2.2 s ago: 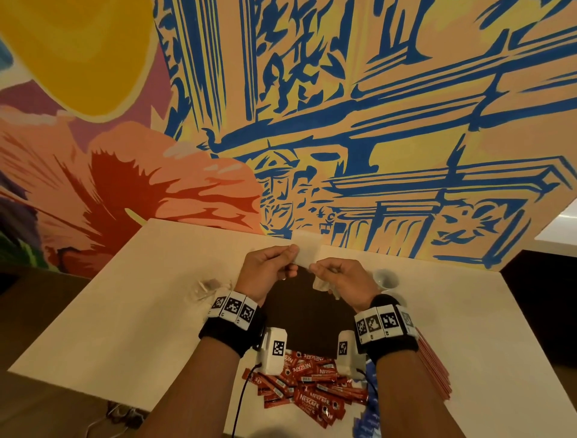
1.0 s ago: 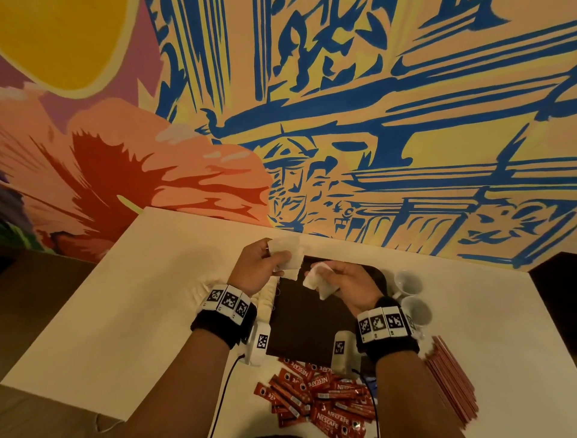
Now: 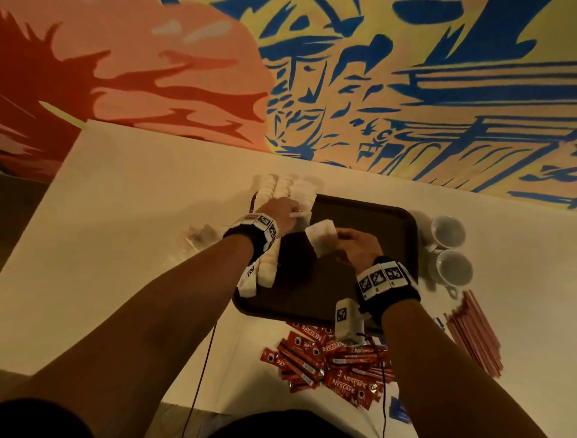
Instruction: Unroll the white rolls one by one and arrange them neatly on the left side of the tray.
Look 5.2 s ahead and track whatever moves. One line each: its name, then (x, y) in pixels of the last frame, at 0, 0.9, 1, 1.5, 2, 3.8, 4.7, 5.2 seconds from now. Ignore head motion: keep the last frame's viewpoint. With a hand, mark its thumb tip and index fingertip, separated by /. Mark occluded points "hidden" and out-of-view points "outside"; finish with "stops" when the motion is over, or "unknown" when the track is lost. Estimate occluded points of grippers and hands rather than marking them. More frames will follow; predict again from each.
white tea bag: (321, 237) (302, 209) (303, 209) (301, 218) (303, 220) (296, 222) stops
left hand: (292, 219)/(298, 219) (298, 218)/(298, 215) (295, 213)/(293, 216) (298, 215)/(294, 207) (297, 216)/(296, 211) unknown
right hand: (328, 239)/(329, 230) (307, 226)/(310, 215) (306, 227)/(310, 216) (303, 233)/(305, 222) (305, 236)/(312, 226) unknown

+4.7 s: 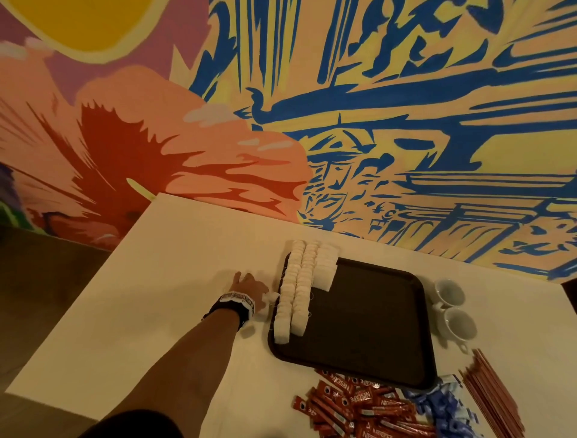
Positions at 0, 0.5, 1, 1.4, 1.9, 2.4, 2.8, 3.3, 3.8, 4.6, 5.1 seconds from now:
bunch of white tea bags: hidden hidden hidden (421, 368) (383, 311) (370, 337) (369, 374) (345, 383) (354, 328) (344, 330) (343, 330)
white tea bag: hidden hidden hidden hidden hidden hidden hidden (331, 342) (276, 268) (287, 279) (284, 280)

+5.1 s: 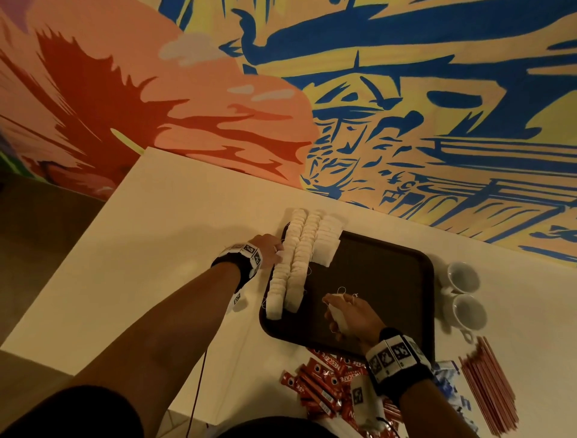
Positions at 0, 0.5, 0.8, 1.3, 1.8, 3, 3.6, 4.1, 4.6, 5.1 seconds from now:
bunch of white tea bags: (338, 315) (331, 311) (331, 314) (331, 315) (336, 312) (402, 343) (388, 345) (369, 327) (365, 327) (364, 325)
white tea bag: (280, 254) (281, 258) (281, 266) hidden hidden hidden hidden hidden hidden hidden
white tea bag: hidden hidden hidden hidden hidden (357, 356) (347, 350) (297, 302) (293, 312) (294, 308)
left hand: (282, 257)/(281, 250) (285, 260)/(282, 255) (283, 273)/(272, 271) (282, 264)/(276, 254) (276, 274)/(275, 271) (355, 353)/(352, 368) (338, 338)/(340, 340) (294, 292)/(293, 291) (292, 311)/(294, 306) (292, 300)/(297, 294)
right hand: (326, 296)/(324, 301) (317, 294)/(317, 298) (317, 297)/(317, 301) (318, 298)/(318, 302) (333, 308)/(322, 298) (393, 326)/(378, 327) (353, 348)/(355, 348) (354, 322)/(342, 312) (357, 315)/(344, 314) (355, 311)/(345, 312)

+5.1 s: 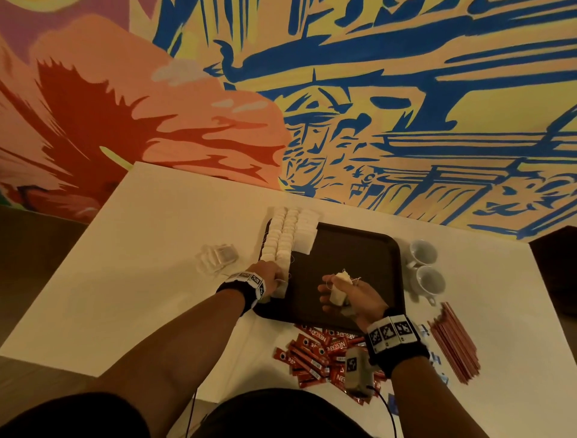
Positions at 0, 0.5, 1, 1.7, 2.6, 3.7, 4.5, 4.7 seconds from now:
bunch of white tea bags: (340, 289) (337, 289) (331, 275) (352, 291) (342, 290) (327, 295) (319, 287) (319, 285)
white tea bag: hidden hidden hidden (317, 283) (308, 292) (276, 295) stops
left hand: (278, 282)/(282, 278) (275, 274)/(280, 271) (299, 272)/(301, 270) (312, 275)/(310, 273) (306, 295)/(311, 274) (280, 291)/(279, 287) (277, 287)/(273, 280) (271, 272)/(274, 271)
right hand: (332, 278)/(324, 281) (336, 284)/(323, 283) (327, 273)/(320, 272) (332, 287)/(326, 288) (319, 287)/(310, 280) (320, 283)/(309, 284) (310, 297)/(308, 288) (312, 296)/(316, 285)

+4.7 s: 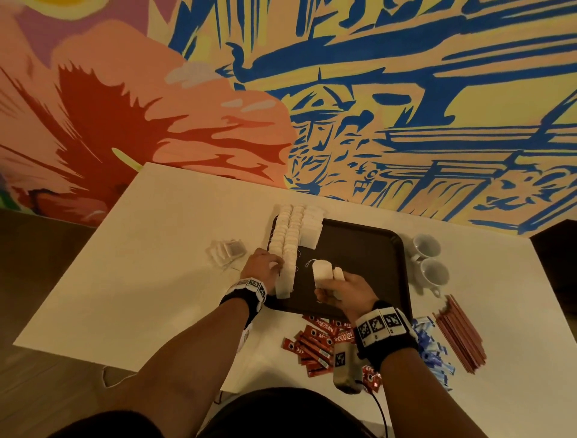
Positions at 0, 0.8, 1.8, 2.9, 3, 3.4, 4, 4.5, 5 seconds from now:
bunch of white tea bags: (326, 273) (384, 287) (362, 284) (334, 295) (333, 294) (327, 287) hidden hidden hidden
white tea bag: hidden (338, 288) (329, 285) (284, 294) stops
white tea bag: hidden hidden hidden hidden hidden (327, 287) (324, 278) (340, 281) (353, 255)
left hand: (279, 264)/(282, 263) (337, 277)/(339, 277) (324, 280)/(325, 279) (277, 287)/(279, 279) (280, 288)/(277, 278) (282, 285)/(277, 276) (320, 268)/(320, 264) (337, 275)/(336, 272) (349, 247)/(352, 243)
right hand: (320, 283)/(323, 274) (370, 281)/(353, 286) (337, 296)/(336, 294) (336, 296)/(321, 287) (333, 294)/(323, 287) (327, 287)/(324, 277) (323, 285)/(323, 276) (346, 275)/(338, 271) (353, 257)/(352, 251)

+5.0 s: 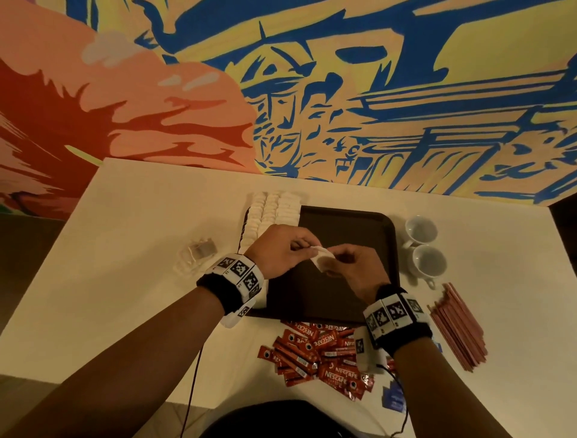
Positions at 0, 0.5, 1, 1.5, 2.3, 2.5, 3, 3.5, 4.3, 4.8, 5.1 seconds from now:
white tea bag: (323, 259) (316, 237) (312, 221) (308, 208) stops
small pile of white tea bags: (197, 253) (197, 253) hidden hidden hidden hidden hidden hidden hidden hidden (260, 344)

